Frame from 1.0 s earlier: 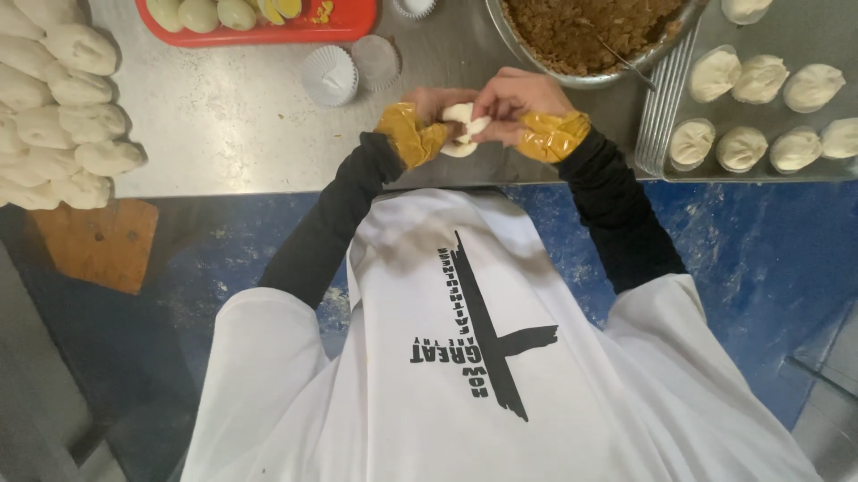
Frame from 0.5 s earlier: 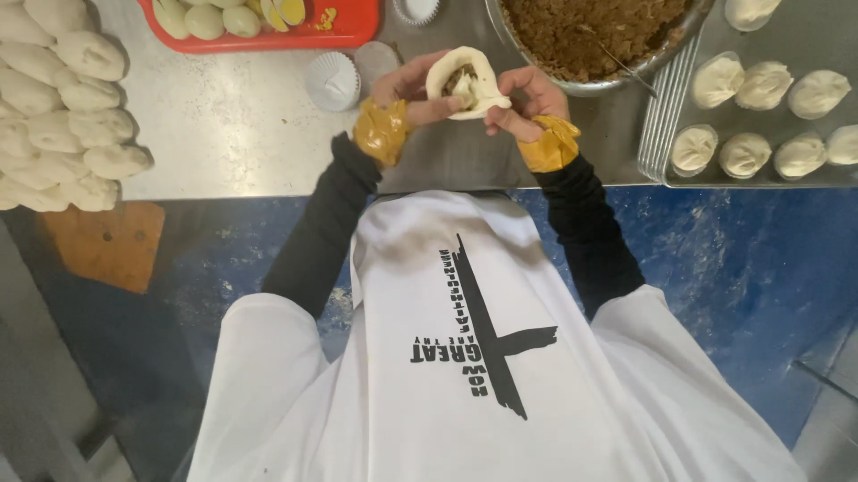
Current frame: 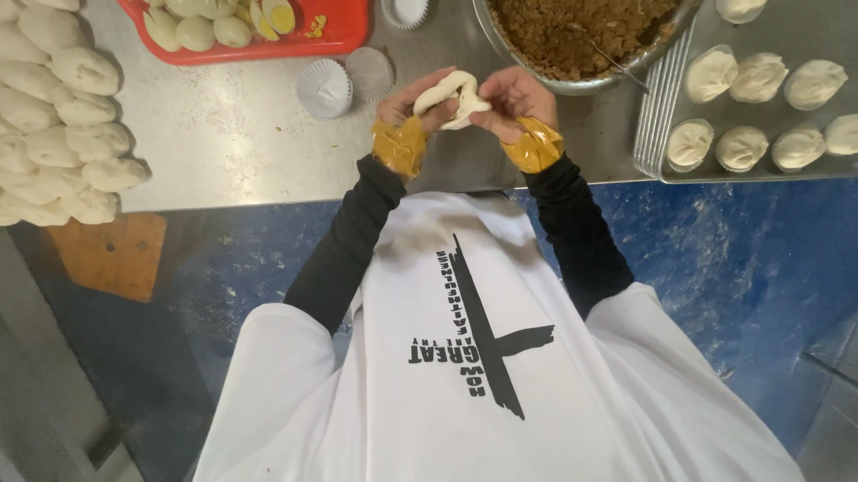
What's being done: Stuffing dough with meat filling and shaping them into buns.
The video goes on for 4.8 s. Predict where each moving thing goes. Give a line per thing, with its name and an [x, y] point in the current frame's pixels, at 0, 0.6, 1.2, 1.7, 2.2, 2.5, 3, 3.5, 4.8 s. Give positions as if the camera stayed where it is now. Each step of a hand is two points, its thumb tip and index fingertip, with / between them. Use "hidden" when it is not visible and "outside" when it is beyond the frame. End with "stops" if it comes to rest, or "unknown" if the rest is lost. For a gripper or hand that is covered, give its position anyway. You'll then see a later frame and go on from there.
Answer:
white stuffed dough bun: [452, 99] [447, 105] [455, 109] [456, 107] [451, 115] [452, 116] [444, 111] [439, 122] [427, 59]
single white paper liner: [370, 72] [370, 72] [370, 72] [370, 72] [370, 72] [370, 72] [370, 72] [370, 72] [391, 69]
left hand: [451, 105]/[450, 74] [443, 113]/[454, 63] [424, 71]/[469, 78] [425, 82]/[448, 80] [423, 52]/[464, 71] [417, 48]/[458, 79] [415, 29]/[465, 73] [416, 63]/[460, 96] [325, 129]/[348, 124]
right hand: [473, 116]/[485, 89] [462, 118]/[462, 101] [464, 123]/[474, 90] [478, 105]/[490, 89] [468, 127]/[476, 98] [468, 122]/[472, 104] [459, 124]/[461, 106] [435, 126]/[439, 106] [423, 81]/[432, 39]

